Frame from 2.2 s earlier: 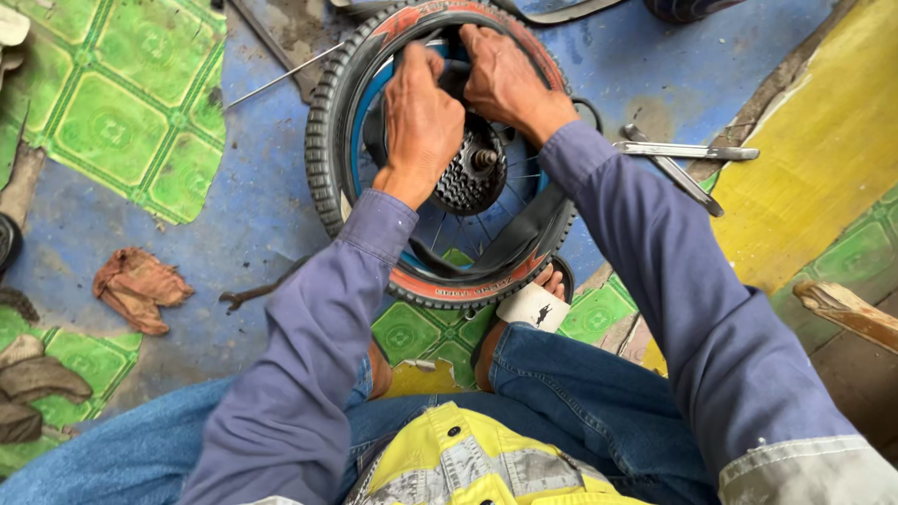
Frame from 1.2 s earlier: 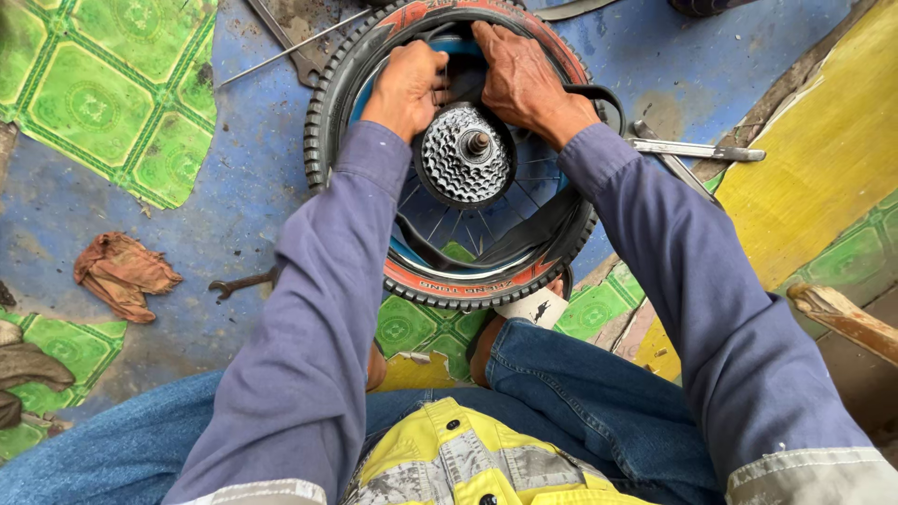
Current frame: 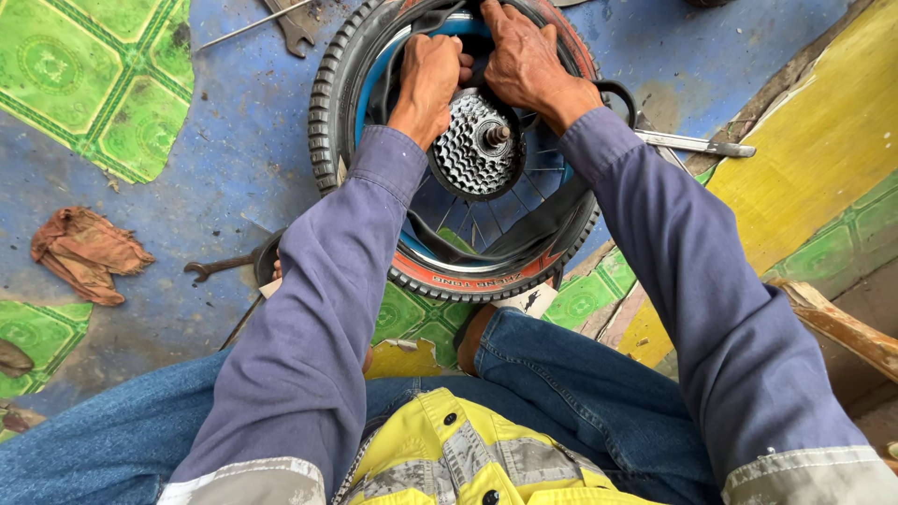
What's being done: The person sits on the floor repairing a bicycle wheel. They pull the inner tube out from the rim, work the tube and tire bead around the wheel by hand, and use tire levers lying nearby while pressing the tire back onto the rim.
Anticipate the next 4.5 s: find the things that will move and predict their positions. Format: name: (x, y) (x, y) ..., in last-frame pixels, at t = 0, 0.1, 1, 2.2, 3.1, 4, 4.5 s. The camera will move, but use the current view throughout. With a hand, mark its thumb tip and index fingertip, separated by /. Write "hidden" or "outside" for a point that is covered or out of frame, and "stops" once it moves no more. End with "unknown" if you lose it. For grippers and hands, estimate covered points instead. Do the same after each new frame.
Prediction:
bicycle wheel with red-sided tire: (460, 137) (460, 137) (464, 141) (469, 143) (481, 145) (445, 178) (419, 131)
black rubber inner tube: (540, 224) (539, 223) (540, 225) (543, 229) (557, 228) (505, 262) (521, 179)
left hand: (460, 28)/(469, 45) (461, 27)/(471, 47) (463, 21)/(472, 36) (462, 41)/(474, 61) (468, 59)/(459, 78) (393, 89)/(413, 90) (310, 81)/(327, 72)
right hand: (498, 47)/outside (496, 49)/outside (504, 42)/(483, 3) (502, 41)/(488, 13) (504, 62)/(486, 8) (472, 156)/(456, 138) (507, 63)/outside

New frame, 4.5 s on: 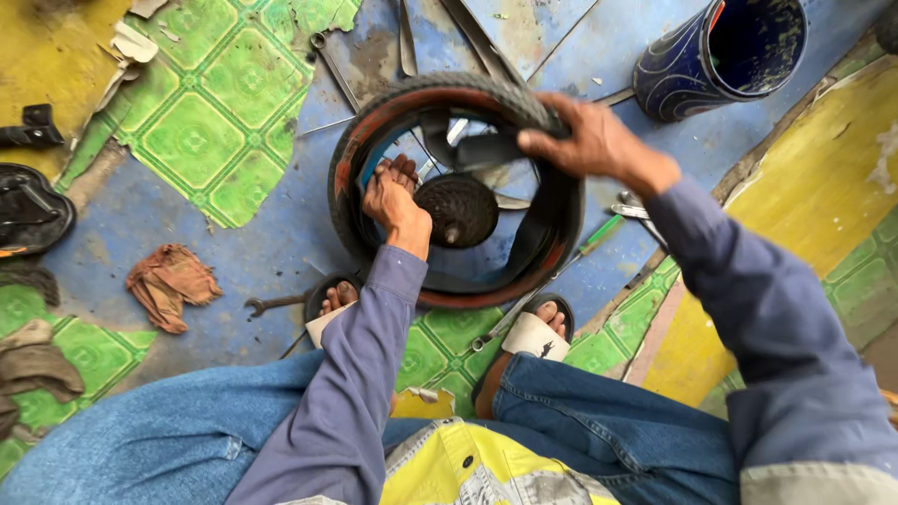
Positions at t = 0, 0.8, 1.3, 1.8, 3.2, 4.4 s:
bicycle wheel with red-sided tire: (457, 194) (478, 157) (488, 154) (489, 154) (501, 153) (501, 153)
black rubber inner tube: (536, 231) (553, 191) (552, 93) (550, 79) (569, 81) (570, 79)
flat metal tire lever: (631, 210) (631, 210) (631, 210) (631, 210) (644, 213) (461, 128)
flat metal tire lever: (664, 239) (664, 239) (664, 239) (664, 239) (638, 225) (650, 229)
left hand: (377, 159)/(390, 154) (388, 131)/(360, 102) (386, 134)/(367, 116) (394, 139)/(369, 114) (413, 135)/(383, 97) (408, 121)/(389, 110)
right hand: (527, 140)/(534, 98) (477, 82)/(490, 47) (411, 133)/(423, 134) (416, 133)/(420, 135) (655, 233)/(667, 224) (498, 145)/(476, 109)

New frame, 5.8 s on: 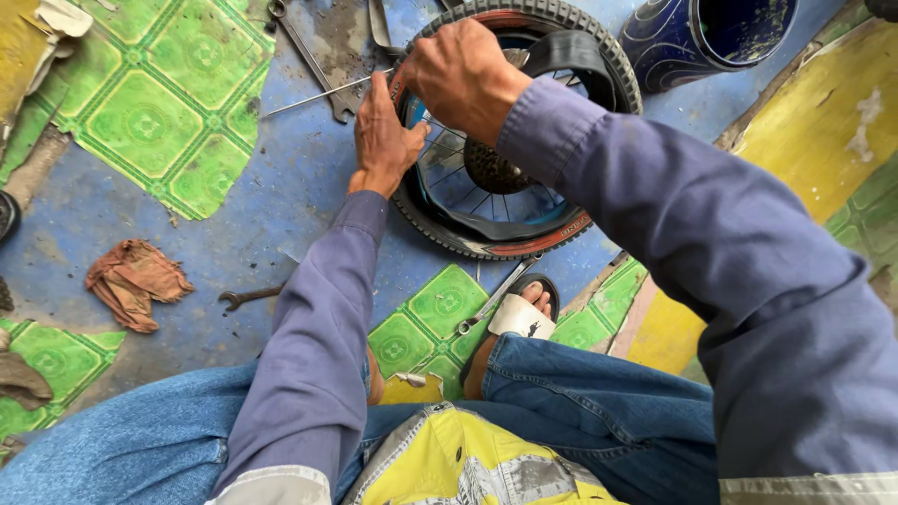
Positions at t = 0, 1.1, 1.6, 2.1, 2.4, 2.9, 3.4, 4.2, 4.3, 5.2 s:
bicycle wheel with red-sided tire: (508, 137) (508, 138) (513, 139) (518, 148) (519, 153) (510, 147) (504, 155) (516, 152) (519, 151) (498, 152)
black rubber inner tube: (582, 56) (579, 161) (583, 165) (585, 175) (587, 177) (594, 75) (557, 88) (579, 86) (584, 85) (465, 90)
flat metal tire lever: hidden (463, 57) hidden hidden hidden (691, 104) (677, 200) stops
left hand: (429, 123)/(387, 73) (433, 65)/(419, 66) (436, 68)/(421, 63) (456, 80)/(441, 68) (449, 85)/(435, 70) (422, 99)/(405, 88) (390, 100)/(382, 112) (408, 97)/(399, 115) (414, 98)/(404, 115) (402, 211)/(380, 200)
right hand: (428, 84)/(432, 82) (516, 64)/(512, 66) (480, 43)/(485, 43) (473, 74)/(460, 58) (458, 76)/(445, 57) (699, 138)/(704, 123) (517, 192)/(514, 168) (443, 141)/(444, 140) (443, 138)/(447, 138) (525, 243)/(524, 236)

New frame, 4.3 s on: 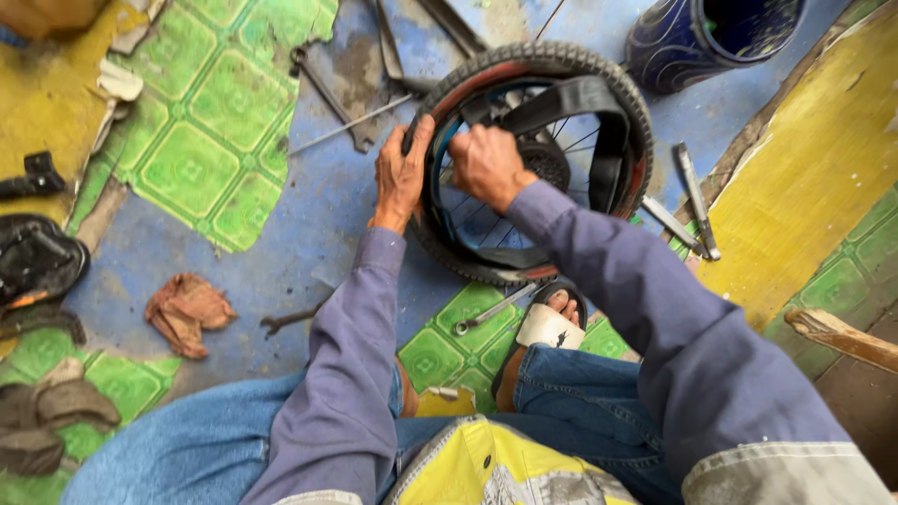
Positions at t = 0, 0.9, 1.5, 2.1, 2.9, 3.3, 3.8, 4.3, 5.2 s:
bicycle wheel with red-sided tire: (533, 164) (513, 166) (508, 164) (506, 164) (507, 165) (501, 158) (469, 119) (472, 131) (472, 130)
black rubber inner tube: (592, 95) (477, 111) (452, 97) (453, 99) (434, 101) (459, 82) (449, 58) (454, 69) (479, 65)
left hand: (428, 124)/(420, 140) (424, 231)/(403, 221) (453, 274)/(460, 260) (453, 278)/(467, 262) (456, 284)/(462, 260) (428, 262)/(443, 242) (433, 249)/(437, 236) (446, 256)/(442, 240) (427, 254)/(427, 235)
right hand: (458, 158)/(462, 157) (547, 253)/(545, 246) (503, 275)/(490, 253) (485, 286)/(491, 262) (486, 267)/(494, 253) (498, 278)/(497, 257) (513, 246)/(511, 222) (492, 231)/(507, 220) (497, 230)/(504, 220)

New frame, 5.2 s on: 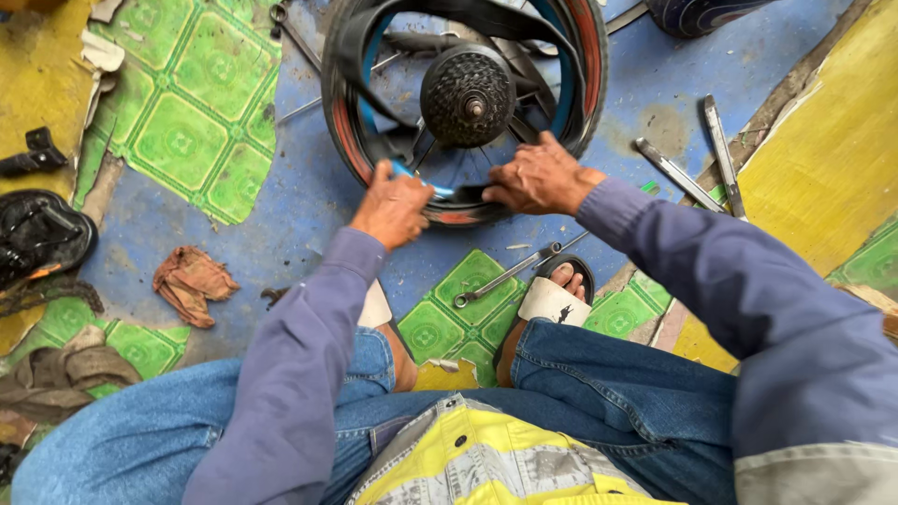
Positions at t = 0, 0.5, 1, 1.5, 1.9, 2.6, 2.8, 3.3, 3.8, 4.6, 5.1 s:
black rubber inner tube: (470, 14) (486, 13) (521, 26) (520, 31) (529, 28) (535, 32) (542, 61) (542, 62) (544, 63) (545, 64) (548, 70)
left hand: (422, 225)/(422, 205) (405, 222)/(409, 194) (429, 230)/(438, 187) (427, 212)/(431, 201) (420, 207)/(432, 194) (398, 206)/(418, 178) (371, 194)/(392, 153) (394, 188)/(406, 176) (394, 200)/(416, 178) (392, 189)/(408, 172) (392, 190)/(404, 182)
right hand: (492, 199)/(502, 188) (482, 196)/(474, 183) (485, 197)/(484, 183) (487, 194)/(472, 179) (475, 194)/(464, 189) (463, 195)/(460, 180) (472, 196)/(475, 186) (468, 182)/(460, 172) (462, 183)/(457, 173) (467, 190)/(459, 173) (452, 196)/(464, 187)

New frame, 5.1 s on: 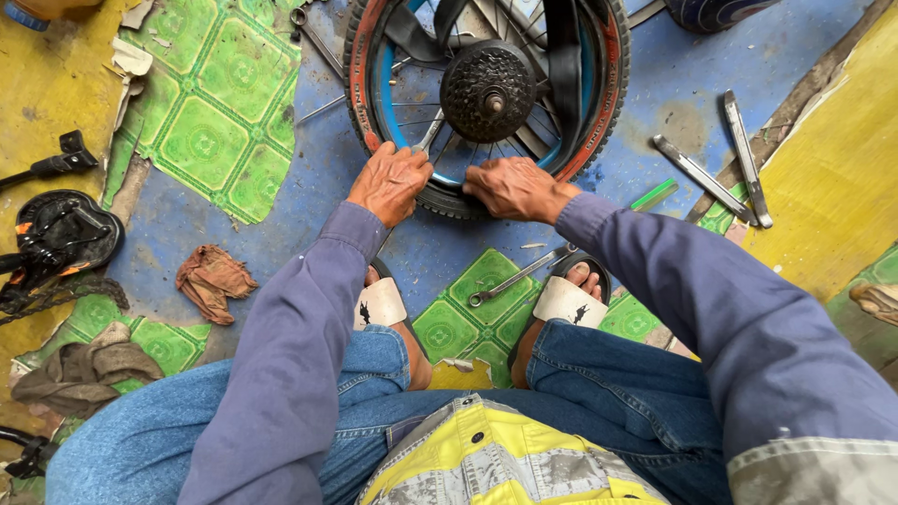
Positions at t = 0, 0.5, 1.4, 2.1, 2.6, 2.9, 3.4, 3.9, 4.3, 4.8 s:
black rubber inner tube: (564, 67) (561, 73) (558, 93) (559, 88) (559, 90) (559, 90) (556, 94) (556, 85) (558, 85) (566, 88)
left hand: (408, 190)/(419, 181) (397, 174)/(402, 169) (410, 179)/(414, 174) (408, 177)/(420, 156) (409, 180)/(413, 174) (403, 189)/(417, 168) (406, 190)/(412, 179) (413, 204)/(423, 171) (413, 207)/(420, 180) (407, 198)/(421, 175)
right hand: (467, 194)/(480, 185) (478, 207)/(487, 189) (457, 183)/(460, 173) (450, 186)/(440, 176) (458, 187)/(453, 176) (455, 195)/(454, 182) (464, 188)/(462, 177) (473, 179)/(466, 172) (478, 188)/(483, 176) (479, 197)/(489, 179)

